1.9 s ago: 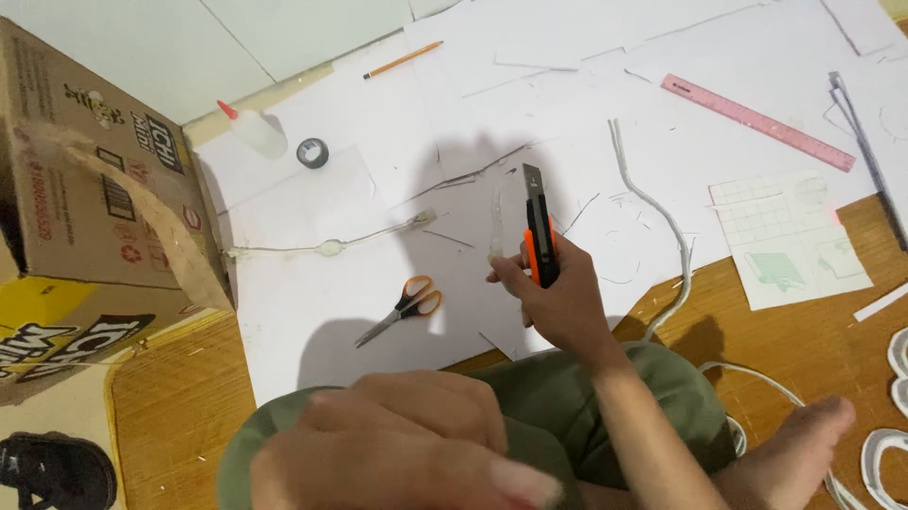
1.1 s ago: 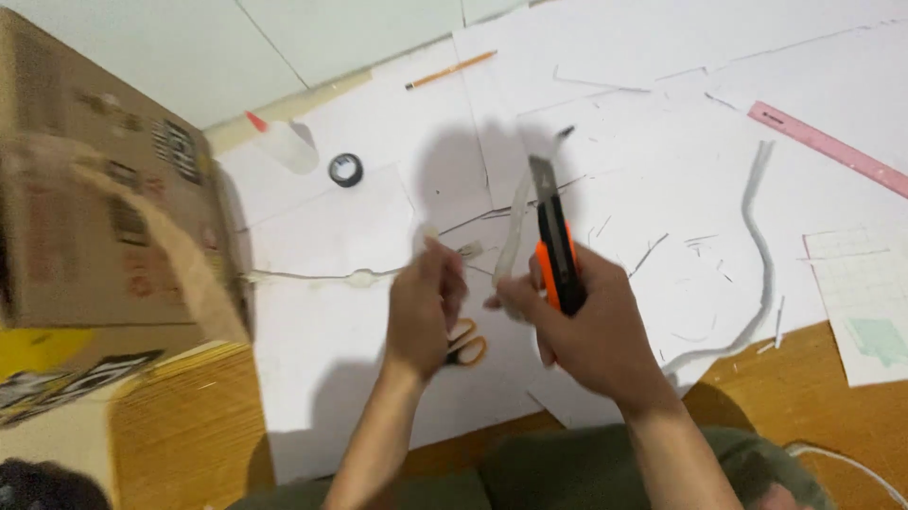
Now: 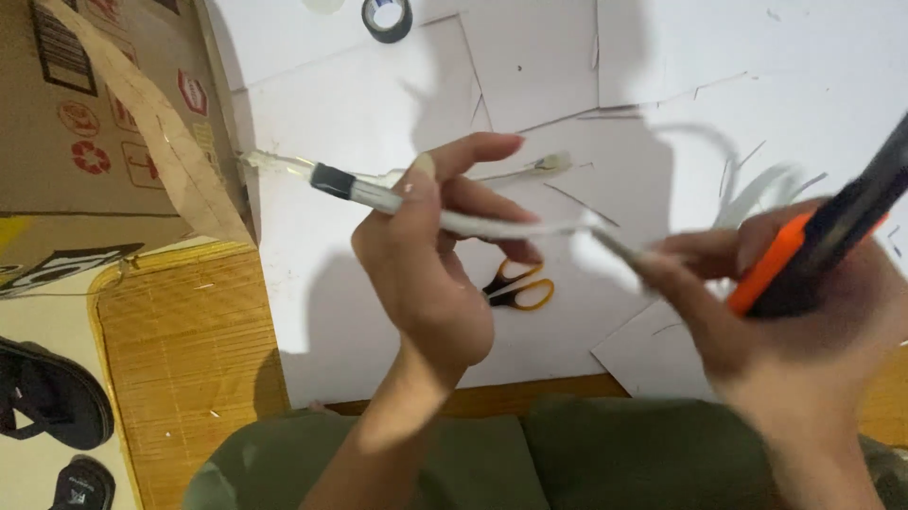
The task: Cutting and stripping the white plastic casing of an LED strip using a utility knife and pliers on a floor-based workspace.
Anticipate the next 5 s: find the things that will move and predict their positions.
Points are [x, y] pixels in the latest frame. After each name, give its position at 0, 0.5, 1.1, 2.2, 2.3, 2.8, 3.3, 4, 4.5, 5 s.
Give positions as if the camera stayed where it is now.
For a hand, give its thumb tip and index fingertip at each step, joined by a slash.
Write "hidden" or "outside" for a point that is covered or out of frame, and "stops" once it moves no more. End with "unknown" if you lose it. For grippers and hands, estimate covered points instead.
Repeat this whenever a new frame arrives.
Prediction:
orange and black utility knife: [823, 234] [812, 244] [800, 280] [630, 265] [626, 265] [597, 271] [574, 278] [592, 259] [567, 282] [565, 278]
white LED strip with black-taped end: [589, 227] [619, 245] [648, 211] [676, 207] [674, 208] [634, 195] [626, 185] [629, 178] [615, 182] [612, 179]
left hand: [425, 185]/[507, 145] [483, 227]/[533, 287] [512, 224]/[515, 266] [528, 241]/[553, 278] [523, 241]/[549, 274] [506, 234]/[540, 261] [499, 228]/[531, 259] [495, 228]/[530, 256] [482, 228]/[521, 259] [492, 224]/[521, 261]
right hand: [649, 265]/[730, 263] [687, 237]/[756, 235] [865, 265]/[788, 244] [631, 270]/[611, 324] [629, 272]/[612, 323] [620, 291]/[585, 298] [582, 299]/[573, 309] [592, 280]/[587, 277] [571, 301]/[568, 291] [571, 304]/[569, 290]

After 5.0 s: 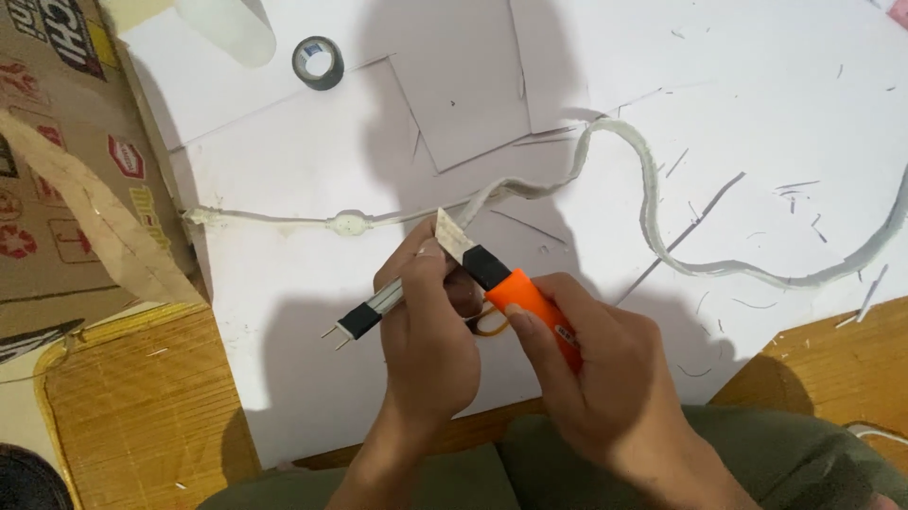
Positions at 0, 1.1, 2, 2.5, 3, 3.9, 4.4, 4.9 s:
orange and black utility knife: [516, 293] [521, 292] [515, 291] [512, 292] [535, 269] [521, 279] [522, 284] [540, 259]
left hand: [431, 249]/[464, 284] [436, 259]/[472, 295] [430, 259]/[464, 285] [428, 260]/[460, 290] [440, 263]/[476, 297] [428, 260]/[469, 289] [427, 266]/[465, 290] [421, 265]/[461, 291]
right hand: [524, 320]/[522, 304] [526, 312]/[525, 311] [524, 317]/[521, 305] [522, 315]/[514, 307] [540, 285]/[526, 289] [530, 296]/[528, 295] [527, 300]/[519, 300] [549, 274]/[545, 291]

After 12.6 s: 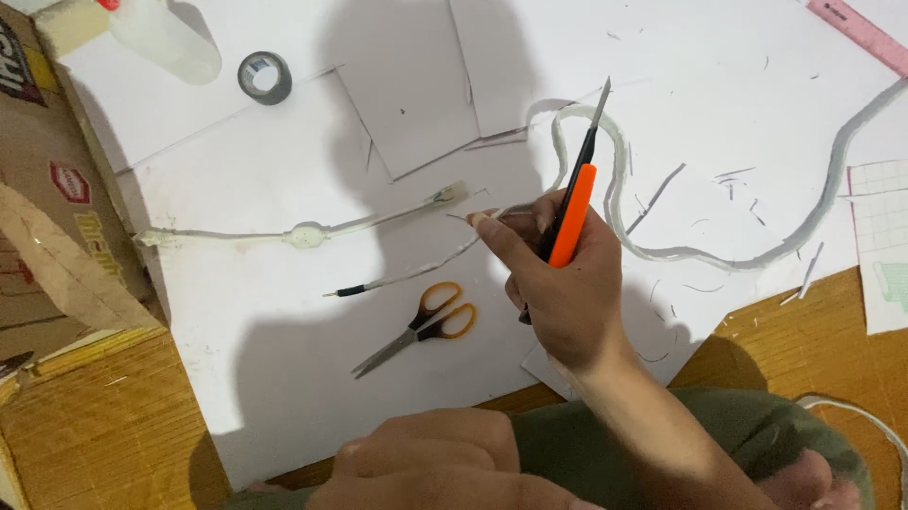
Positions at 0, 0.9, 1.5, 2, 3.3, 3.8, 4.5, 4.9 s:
orange and black utility knife: [573, 210] [545, 262] [602, 212] [631, 193] [447, 287] [462, 280] [642, 346] outside
white LED strip with black-taped end: [518, 210] [457, 258] [490, 296] [492, 295] [418, 183] [465, 181] [518, 463] outside
left hand: [559, 507]/[578, 504] [367, 263]/[425, 302] [375, 265]/[420, 324] [373, 279]/[405, 329] [335, 248]/[377, 286] [336, 241]/[374, 292] outside unknown
right hand: [490, 227]/[538, 233] [472, 276]/[501, 291] [559, 209]/[573, 215] [580, 206]/[585, 215] [433, 308]/[448, 264] [438, 305]/[432, 273] [668, 364]/[609, 339] outside/[763, 506]

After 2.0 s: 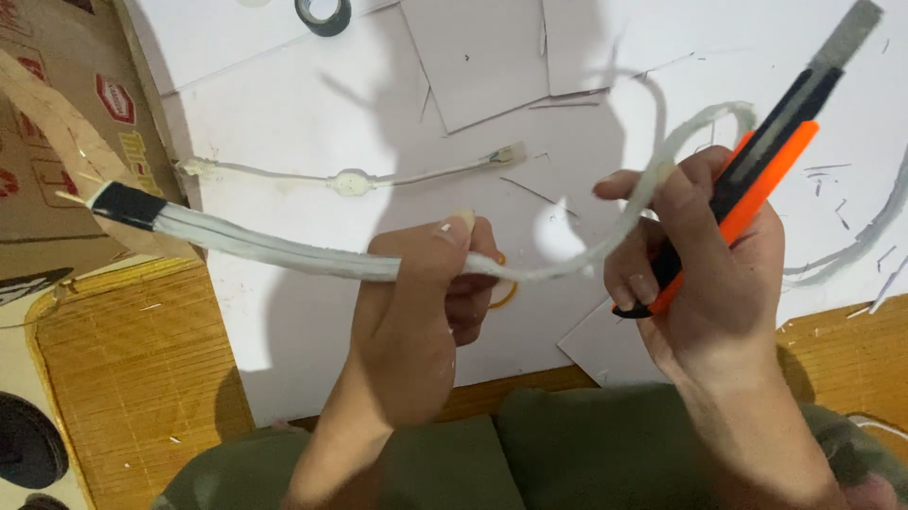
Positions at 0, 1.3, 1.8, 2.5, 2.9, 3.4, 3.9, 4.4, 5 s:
orange and black utility knife: [752, 170] [512, 254] [531, 248] [755, 339] outside hidden outside outside hidden
white LED strip with black-taped end: [575, 265] [510, 132] [563, 136] [618, 447] outside outside hidden hidden hidden
left hand: [451, 231]/[479, 290] [405, 195]/[446, 242] [409, 187]/[439, 248] outside unknown
right hand: [684, 179]/[688, 191] [494, 273]/[518, 229] [504, 271]/[498, 236] [795, 362]/[705, 328] outside unknown

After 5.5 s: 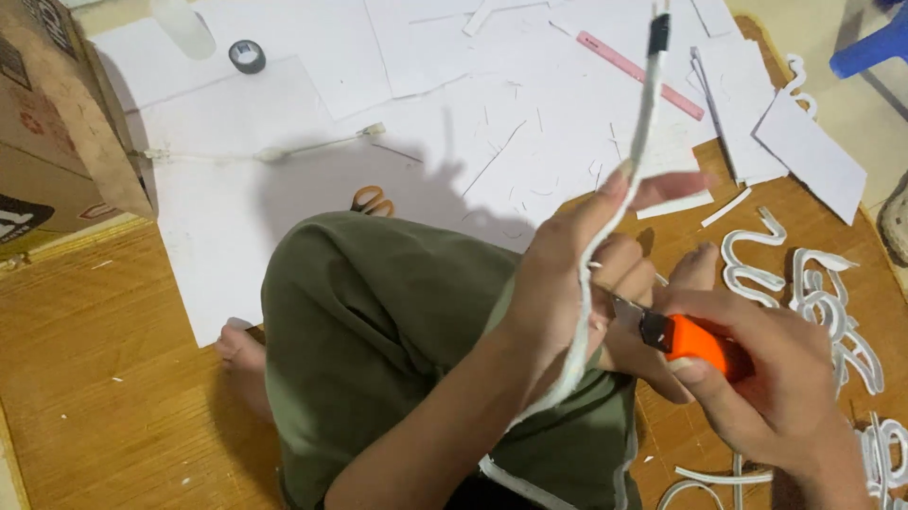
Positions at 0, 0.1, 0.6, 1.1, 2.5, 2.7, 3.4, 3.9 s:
orange and black utility knife: [695, 343] [705, 350] [738, 368] [734, 346] [584, 300] [622, 291] [702, 253] [663, 186]
white LED strip with black-taped end: [577, 354] [593, 368] [620, 390] [608, 381] [568, 285] [572, 317] [659, 324] [639, 277]
left hand: [617, 174]/[702, 183] [637, 188]/[725, 213] [664, 221]/[741, 248] [645, 207]/[739, 238] [562, 249]/[582, 222] [529, 256]/[545, 238] unknown
right hand: [673, 357]/[670, 316] [683, 371]/[686, 324] [724, 393]/[718, 345] [707, 382]/[711, 339] [566, 312]/[551, 295] [587, 280]/[586, 282] [675, 251]/[667, 234] [648, 191]/[633, 175]

